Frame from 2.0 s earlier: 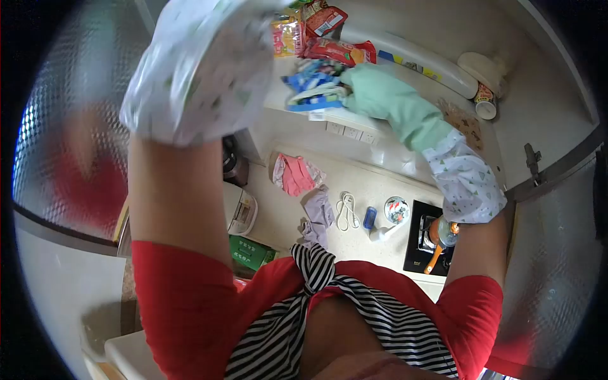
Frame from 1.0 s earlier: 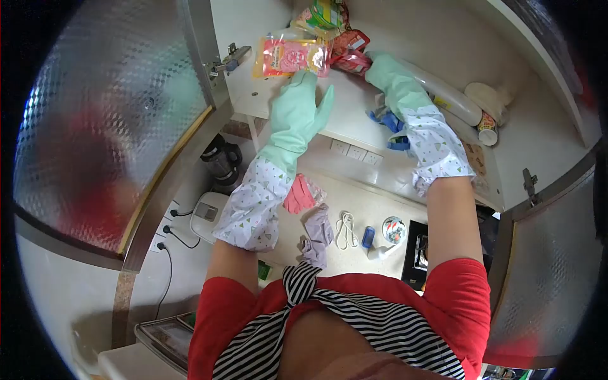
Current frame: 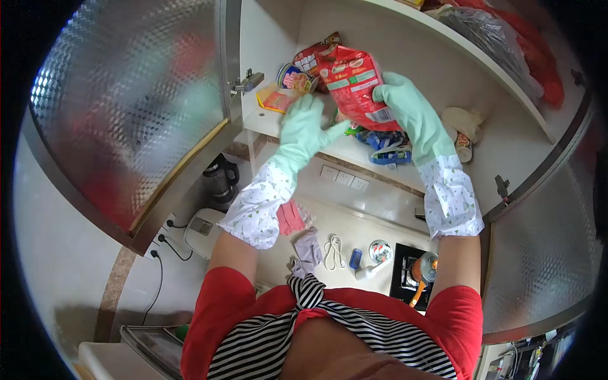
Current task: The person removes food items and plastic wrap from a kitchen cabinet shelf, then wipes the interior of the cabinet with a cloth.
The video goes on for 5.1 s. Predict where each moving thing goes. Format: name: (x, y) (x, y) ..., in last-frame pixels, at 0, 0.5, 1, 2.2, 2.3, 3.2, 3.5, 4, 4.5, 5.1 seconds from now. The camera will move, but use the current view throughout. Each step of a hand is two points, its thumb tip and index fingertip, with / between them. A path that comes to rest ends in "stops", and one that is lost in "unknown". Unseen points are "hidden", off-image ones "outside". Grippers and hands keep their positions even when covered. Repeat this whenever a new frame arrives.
bright red noodle packet: (359, 87) outside outside hidden hidden outside stops
green noodle cup: (323, 58) (323, 58) (323, 58) (356, 83) (347, 89) outside outside outside outside outside
left hand: (345, 123)/(323, 109) (350, 128)/(323, 114) (350, 128)/(322, 115) (354, 125)/(319, 84) (363, 118)/(319, 70) (289, 37)/(268, 15) (328, 113)/(308, 87) (330, 120)/(311, 93) stops
right hand: (376, 92)/(365, 83) outside outside (379, 76)/(363, 78) (377, 79)/(353, 80) outside outside outside outside outside

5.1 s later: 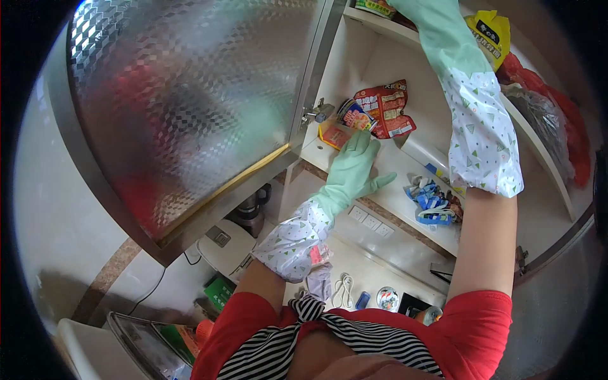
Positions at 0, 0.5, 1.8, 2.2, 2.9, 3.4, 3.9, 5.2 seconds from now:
dark red noodle packet: (385, 109) (385, 109) (385, 109) (389, 110) (393, 99) (456, 92) (550, 61) (523, 57)
left hand: (389, 174)/(377, 144) (389, 174)/(377, 144) (381, 157)/(373, 135) (359, 140)/(351, 124) (361, 146)/(357, 130) (362, 148)/(357, 132) (361, 148)/(357, 135) (348, 145)/(346, 126)
right hand: outside outside outside (396, 105)/(412, 102) (411, 92)/(415, 100) (496, 75)/(497, 78) unknown

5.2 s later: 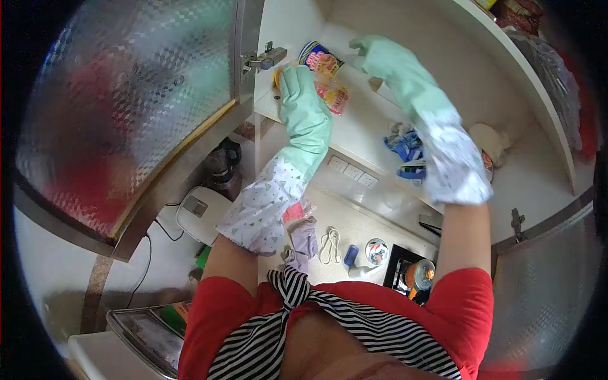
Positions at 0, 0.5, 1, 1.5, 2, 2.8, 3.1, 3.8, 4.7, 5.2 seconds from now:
blue noodle cup: (321, 59) (323, 49) outside hidden hidden hidden hidden hidden hidden hidden
yellow and pink sausage pack: (316, 91) (316, 91) (316, 91) (316, 91) (316, 91) (316, 91) (316, 91) (316, 91) (319, 71) (332, 109)
left hand: (312, 91)/(307, 69) (319, 93)/(316, 78) (316, 96)/(314, 81) (317, 95)/(312, 78) (319, 95)/(314, 80) (321, 94)/(316, 82) (320, 94)/(319, 84) (310, 82)/(294, 62) (274, 131)/(283, 117) (344, 101)/(354, 101)
right hand: (348, 64)/(356, 42) (317, 63)/(334, 52) outside unknown

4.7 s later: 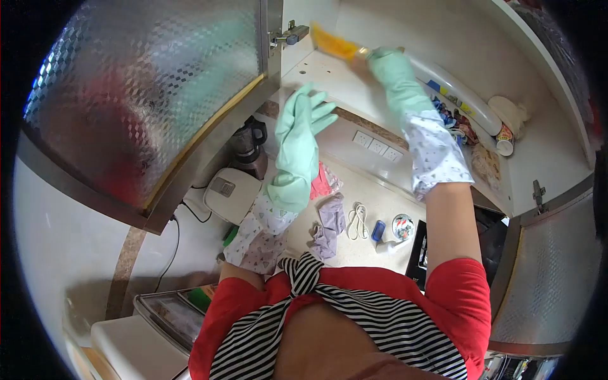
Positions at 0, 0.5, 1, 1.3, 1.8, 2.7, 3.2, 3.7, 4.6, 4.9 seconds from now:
blue patterned cloth: (454, 123) (454, 123) (454, 123) (454, 123) (454, 123) (454, 123) (438, 123) (441, 116) stops
yellow and pink sausage pack: (339, 47) (355, 78) (431, 12) hidden outside hidden hidden hidden hidden hidden
clear bag of brown food: (486, 166) (486, 166) (486, 166) (486, 166) (486, 166) (486, 166) (486, 166) (486, 166) (505, 152) (487, 165)
left hand: (302, 98)/(309, 87) (366, 69)/(375, 71) (373, 43)/(390, 65) (389, 76)/(362, 60) (386, 82)/(366, 76) (382, 85)/(366, 76) (381, 86)/(368, 76) (439, 108)/(419, 99) (458, 133)/(452, 140) (479, 136)/(478, 156)
right hand: (364, 58)/(370, 58) (403, 96)/(402, 84) (487, 45)/(484, 29) unknown

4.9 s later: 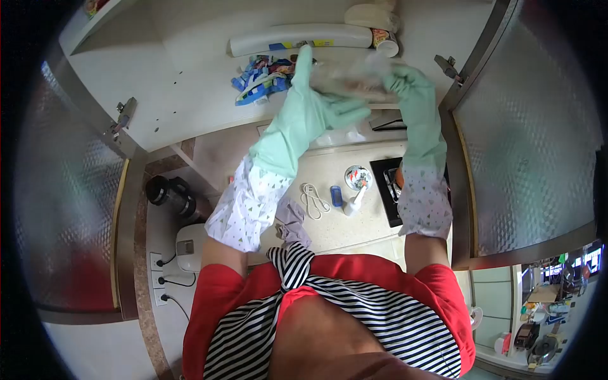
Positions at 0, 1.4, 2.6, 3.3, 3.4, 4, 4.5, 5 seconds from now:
white knotted plastic bag: (371, 16) (371, 16) (371, 16) (371, 16) (364, 13) (366, 5) outside hidden
left hand: (315, 63)/(340, 78) (246, 86)/(228, 102) (251, 87)/(233, 99) (250, 83)/(237, 86) (249, 84)/(238, 86) (248, 85)/(234, 91) (247, 86)/(232, 96) (245, 86)/(230, 99)

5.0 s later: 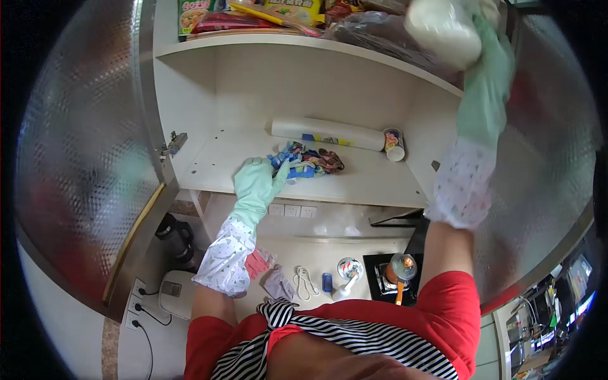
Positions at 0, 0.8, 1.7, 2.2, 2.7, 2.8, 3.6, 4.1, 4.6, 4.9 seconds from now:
white knotted plastic bag: (445, 28) hidden hidden outside stops
blue noodle cup: (393, 144) (393, 144) (398, 137) (405, 113) outside outside outside outside (279, 6) (283, 3)
left hand: (284, 165)/(269, 172) (283, 165)/(270, 172) (285, 164)/(273, 168) (284, 164)/(268, 172) (282, 164)/(266, 169) (282, 164)/(265, 168) (275, 151)/(254, 142) (279, 163)/(264, 164) (281, 163)/(267, 168) (280, 163)/(267, 169)
right hand: (478, 16)/(475, 16) (444, 9)/outside (399, 138)/(402, 145) (404, 128)/(388, 120) outside outside outside outside outside outside

